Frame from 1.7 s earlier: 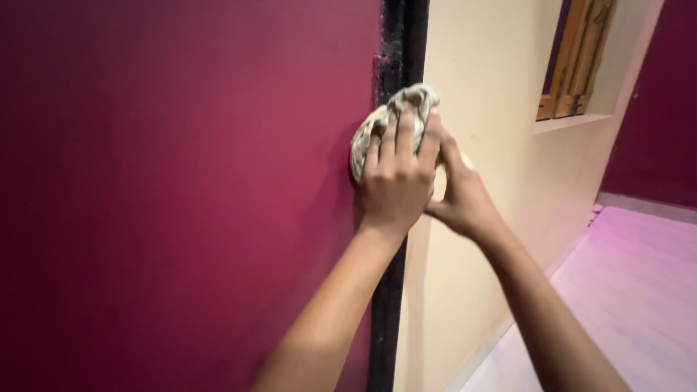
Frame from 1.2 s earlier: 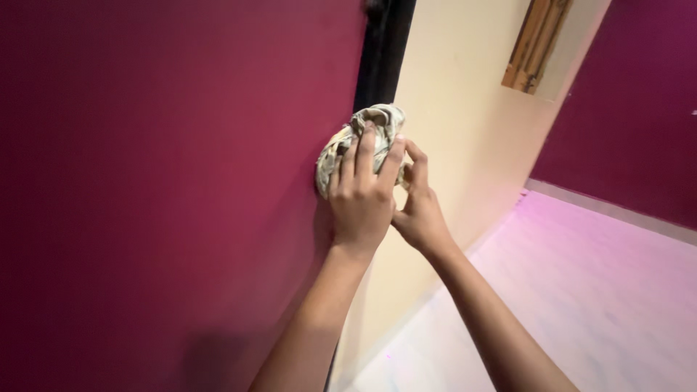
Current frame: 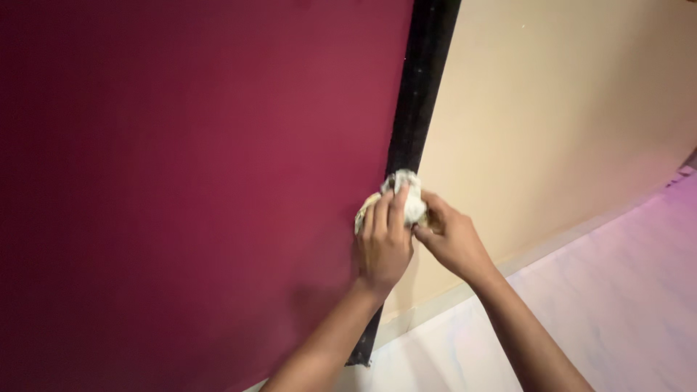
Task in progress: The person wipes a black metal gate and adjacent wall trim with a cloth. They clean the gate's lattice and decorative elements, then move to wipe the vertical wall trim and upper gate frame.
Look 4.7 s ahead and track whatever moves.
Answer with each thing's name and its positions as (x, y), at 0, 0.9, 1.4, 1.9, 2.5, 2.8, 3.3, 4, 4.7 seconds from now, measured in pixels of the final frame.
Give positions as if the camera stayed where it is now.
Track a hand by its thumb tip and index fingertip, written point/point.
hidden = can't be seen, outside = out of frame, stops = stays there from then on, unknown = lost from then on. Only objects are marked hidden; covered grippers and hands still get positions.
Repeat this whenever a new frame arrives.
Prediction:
crumpled cream and grey cloth: (394, 203) (398, 156) outside outside outside outside outside outside outside
left hand: (405, 211)/(405, 179) (405, 172)/(417, 133) outside outside outside outside outside outside outside
right hand: (415, 225)/(420, 189) (417, 209)/(423, 160) (448, 1)/outside (450, 1)/outside outside outside outside outside (461, 1)/outside

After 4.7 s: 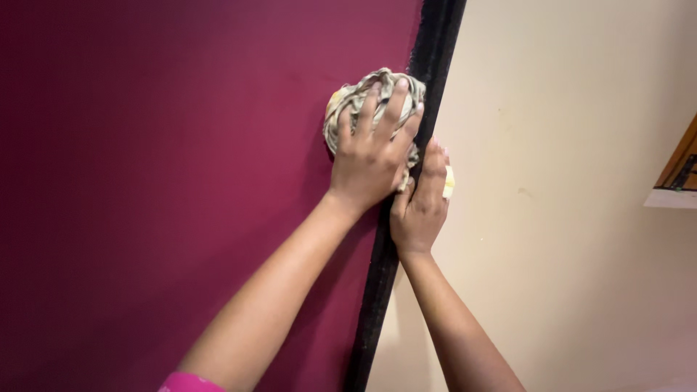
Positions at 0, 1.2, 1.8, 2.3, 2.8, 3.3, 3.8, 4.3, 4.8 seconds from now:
crumpled cream and grey cloth: (376, 118) (378, 123) (378, 134) (378, 136) (382, 136) (387, 135) (387, 132) (374, 169) (378, 133)
left hand: (408, 138)/(415, 108) (426, 132)/(414, 119) (403, 154)/(409, 128) (397, 150)/(412, 116) (403, 148)/(414, 125) (405, 144)/(415, 114) (407, 148)/(416, 118) (395, 175)/(404, 156) (395, 162)/(411, 128)
right hand: (411, 179)/(432, 142) (414, 180)/(426, 143) (414, 179)/(427, 144) (413, 178)/(427, 143) (412, 181)/(427, 145) (414, 182)/(428, 145) (415, 183)/(428, 147) (414, 183)/(426, 148) (411, 189)/(423, 157)

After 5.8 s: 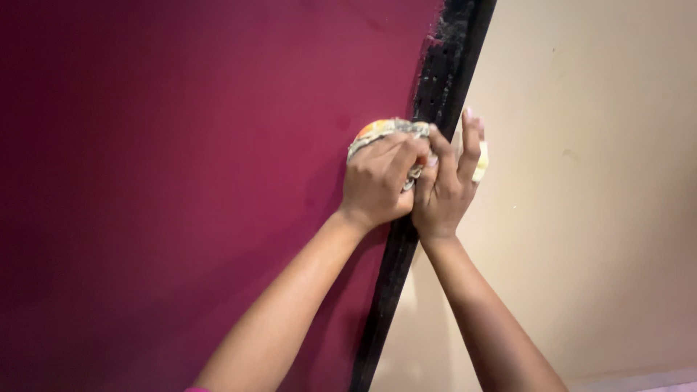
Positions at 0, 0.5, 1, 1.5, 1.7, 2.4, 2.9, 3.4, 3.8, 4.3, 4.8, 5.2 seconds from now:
crumpled cream and grey cloth: (392, 147) (391, 192) (397, 202) (399, 204) (398, 222) (396, 266) (399, 337) (399, 380) (398, 383) (397, 385) outside outside
left hand: (429, 159)/(422, 153) (426, 202)/(423, 197) (428, 212)/(427, 208) (430, 215)/(426, 217) (430, 236)/(429, 235) (410, 307)/(426, 283) (414, 367)/(417, 355) outside outside outside outside outside
right hand: (436, 156)/(431, 129) (428, 202)/(429, 174) (429, 213)/(431, 185) (432, 221)/(430, 190) (430, 244)/(432, 213) (426, 289)/(430, 251) (427, 377)/(424, 319) outside/(428, 363) outside/(424, 364) outside/(426, 369) outside outside/(428, 387)

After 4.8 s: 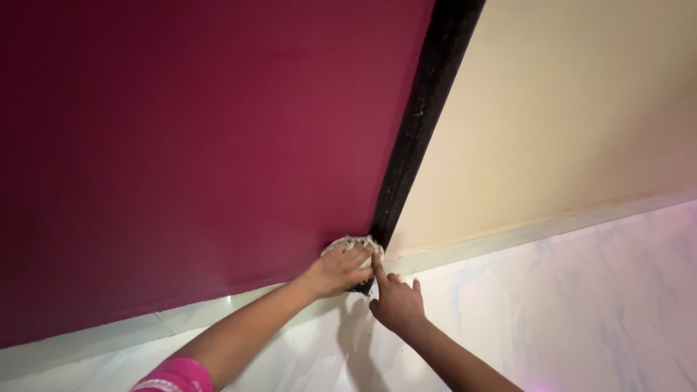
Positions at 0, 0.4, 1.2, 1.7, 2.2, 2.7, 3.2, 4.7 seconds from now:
crumpled cream and grey cloth: (354, 249) (360, 243) (359, 226) (401, 127) (396, 155) (413, 106) (405, 119) (431, 98)
left hand: (357, 271)/(372, 262) (369, 263)/(379, 257) (372, 249)/(380, 239) (410, 159)/(424, 145) (403, 179)/(411, 172) (417, 135)/(434, 121) (408, 143)/(420, 132) (437, 137)/(459, 111)
right hand: (373, 300)/(378, 248) (380, 289)/(387, 239) (374, 258)/(389, 218) (413, 165)/(426, 115) (414, 187)/(419, 143) (423, 143)/(443, 91) (416, 153)/(432, 103) (442, 145)/(471, 97)

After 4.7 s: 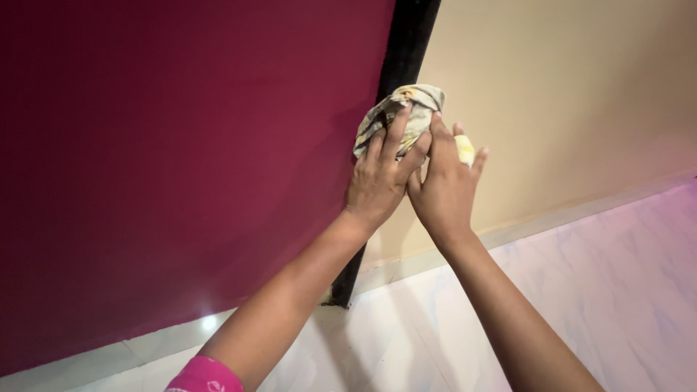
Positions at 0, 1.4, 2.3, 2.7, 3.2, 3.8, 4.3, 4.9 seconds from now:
crumpled cream and grey cloth: (400, 121) (420, 148) (405, 106) (406, 71) (399, 34) outside hidden hidden
left hand: (408, 156)/(427, 131) (411, 163)/(422, 134) (419, 134)/(411, 94) (414, 90)/(401, 65) (413, 65)/(371, 24) (489, 7)/outside unknown
right hand: (414, 163)/(436, 118) (410, 182)/(433, 131) (406, 144)/(423, 84) (405, 99)/(411, 56) (398, 75)/(404, 19) outside unknown

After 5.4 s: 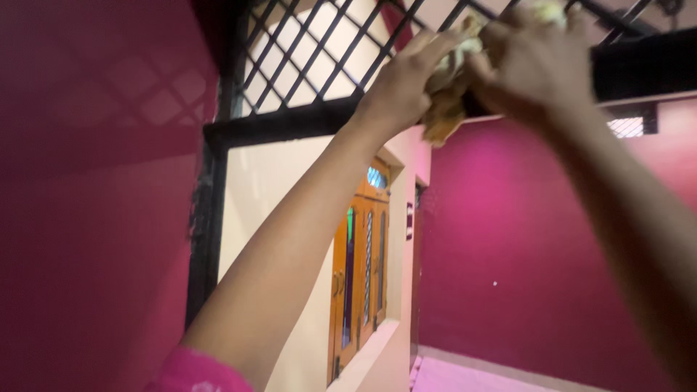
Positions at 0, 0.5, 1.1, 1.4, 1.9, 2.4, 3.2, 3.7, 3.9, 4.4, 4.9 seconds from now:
crumpled cream and grey cloth: (453, 74) (425, 81) (429, 78) (363, 58) (376, 44) (356, 58) (360, 54) (374, 49) (373, 60) (362, 60) (341, 68)
left hand: (420, 85)/(464, 30) (401, 102)/(430, 47) (393, 85)/(423, 28) (352, 55)/outside (397, 50)/(388, 20) (353, 55)/(355, 53) (374, 68)/(384, 39) (386, 73)/(394, 57) (367, 73)/(390, 47) (368, 72)/(375, 47) (372, 83)/(374, 69)
right hand: (474, 48)/(488, 42) (441, 58)/(455, 83) (444, 57)/(458, 69) (412, 33)/(421, 10) (398, 51)/(414, 2) (418, 50)/(422, 12) (430, 54)/(430, 24) (427, 50)/(427, 27) (426, 49)/(430, 30) (425, 50)/(427, 29) (432, 50)/(435, 34)

